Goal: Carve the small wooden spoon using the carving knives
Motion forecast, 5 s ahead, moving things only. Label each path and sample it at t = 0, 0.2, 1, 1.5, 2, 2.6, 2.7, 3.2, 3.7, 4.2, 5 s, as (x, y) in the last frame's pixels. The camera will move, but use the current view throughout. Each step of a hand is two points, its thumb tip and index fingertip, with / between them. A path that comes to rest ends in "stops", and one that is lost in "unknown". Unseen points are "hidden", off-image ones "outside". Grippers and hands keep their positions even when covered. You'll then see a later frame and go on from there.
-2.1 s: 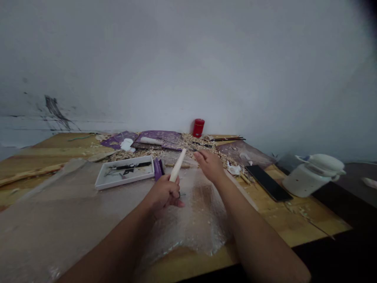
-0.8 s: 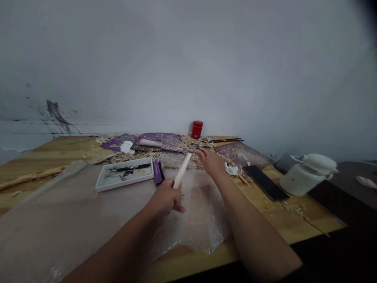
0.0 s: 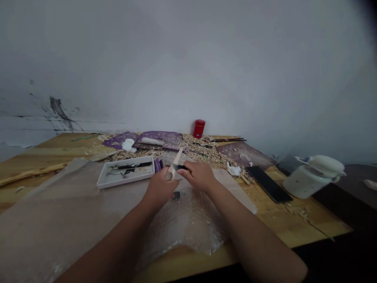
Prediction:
black and yellow carving knife: (183, 167) (188, 162) (207, 145) (180, 167) (182, 167) (210, 148) (195, 155) (182, 169) (192, 157) (186, 163) (191, 158)
right hand: (178, 172)/(184, 173) (182, 166)/(189, 167) (203, 149)/(207, 155) (177, 171)/(183, 174) (178, 170)/(186, 170) (206, 149)/(207, 156) (193, 158)/(197, 162) (178, 174)/(184, 175) (189, 158)/(194, 160) (183, 165)/(188, 168) (188, 160)/(194, 161)

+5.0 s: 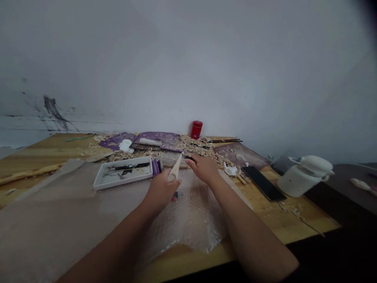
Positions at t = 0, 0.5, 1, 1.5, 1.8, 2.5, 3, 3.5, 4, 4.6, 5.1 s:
small pale wooden spoon: (176, 167) (177, 166) (171, 163) (178, 169) (174, 165) (178, 165) (173, 161) (171, 161) (172, 168) stops
black and yellow carving knife: (189, 158) (194, 153) (178, 169) (207, 148) (187, 160) (194, 154) (179, 167) (177, 169) (185, 159) (181, 165) (181, 167)
left hand: (181, 180)/(178, 176) (180, 181)/(179, 180) (174, 172)/(170, 175) (179, 183)/(176, 183) (176, 179)/(175, 178) (176, 179)/(173, 180) (177, 176)/(175, 170) (174, 180)/(175, 176) (177, 188)/(177, 182) stops
right hand: (186, 159)/(192, 161) (193, 154)/(196, 159) (174, 173)/(181, 172) (205, 148)/(207, 155) (183, 162)/(189, 166) (192, 156)/(198, 159) (176, 170)/(183, 172) (174, 174)/(182, 171) (185, 161)/(191, 162) (178, 168)/(184, 171) (177, 170)/(185, 170)

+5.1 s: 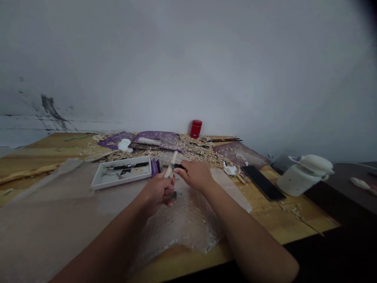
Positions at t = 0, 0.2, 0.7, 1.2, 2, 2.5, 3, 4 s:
black and yellow carving knife: (180, 167) (186, 158) (186, 159) (187, 159) (178, 164) (194, 152) (175, 171) (190, 153)
left hand: (174, 188)/(174, 182) (177, 191)/(177, 185) (178, 193)/(178, 186) (177, 186)/(179, 179) (172, 181)/(172, 176) (177, 183)/(177, 178) (170, 177)/(171, 170) (176, 180)/(176, 175)
right hand: (176, 170)/(183, 170) (182, 163)/(189, 164) (188, 157)/(194, 160) (183, 161)/(189, 164) (174, 168)/(181, 167) (193, 154)/(196, 158) (172, 175)/(177, 174) (192, 153)/(198, 157)

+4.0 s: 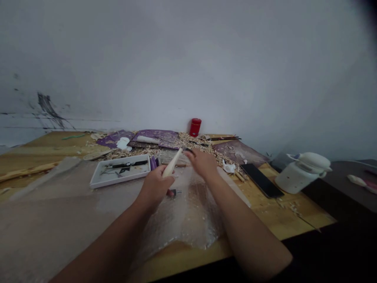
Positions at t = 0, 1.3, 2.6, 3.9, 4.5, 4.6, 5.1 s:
black and yellow carving knife: (189, 151) (202, 147) (208, 144) (175, 169) (194, 151) (203, 146) (175, 169)
left hand: (175, 179)/(175, 173) (176, 181)/(174, 180) (179, 184)/(177, 181) (174, 180)/(175, 170) (179, 182)/(179, 177) (180, 181)/(180, 175) (175, 179)/(173, 177)
right hand: (191, 151)/(197, 155) (201, 147)/(203, 153) (205, 145)/(207, 151) (171, 173)/(178, 171) (190, 153)/(195, 157) (200, 147)/(203, 153) (171, 173)/(179, 173)

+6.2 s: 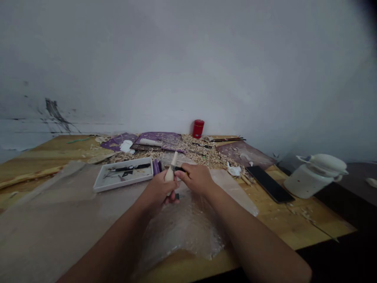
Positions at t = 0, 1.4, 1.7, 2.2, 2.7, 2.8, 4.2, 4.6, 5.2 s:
black and yellow carving knife: (180, 169) (189, 161) (177, 173) (185, 161) (195, 154) (193, 156) (187, 161) (181, 164) (177, 169)
left hand: (180, 184)/(177, 181) (179, 184)/(177, 183) (176, 177)/(174, 179) (173, 184)/(173, 182) (175, 183)/(175, 183) (176, 180)/(176, 181) (176, 169)/(177, 174) (172, 167)/(176, 175) (169, 167)/(171, 181)
right hand: (176, 173)/(182, 174) (186, 163)/(190, 166) (173, 176)/(181, 176) (182, 164)/(190, 165) (193, 156)/(196, 160) (189, 159)/(192, 158) (185, 165)/(184, 162) (181, 168)/(183, 170) (175, 174)/(179, 170)

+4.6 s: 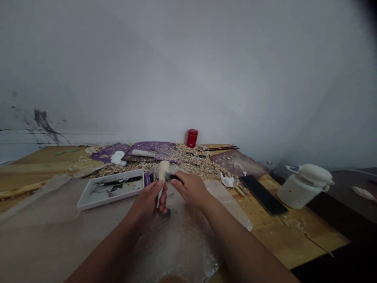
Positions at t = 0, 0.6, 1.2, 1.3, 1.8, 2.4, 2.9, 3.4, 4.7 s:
small pale wooden spoon: (161, 180) (161, 181) (161, 184) (161, 183) (161, 180) (161, 180) (166, 179) (169, 192) (154, 192)
black and yellow carving knife: (174, 177) (170, 183) (190, 164) (182, 170) (169, 185) (173, 178) (190, 163) (183, 176) (165, 189)
left hand: (164, 181)/(168, 189) (160, 181)/(162, 196) (160, 182)/(165, 200) (158, 181)/(163, 199) (156, 180)/(161, 201) (157, 178)/(160, 199) (159, 181)/(160, 204) (168, 186)/(177, 200) (154, 177)/(158, 193)
right hand: (174, 181)/(176, 182) (167, 188)/(172, 183) (191, 166)/(192, 166) (179, 174)/(184, 175) (165, 190)/(173, 186) (168, 184)/(177, 181) (187, 167)/(187, 165) (175, 181)/(174, 171) (161, 194)/(170, 191)

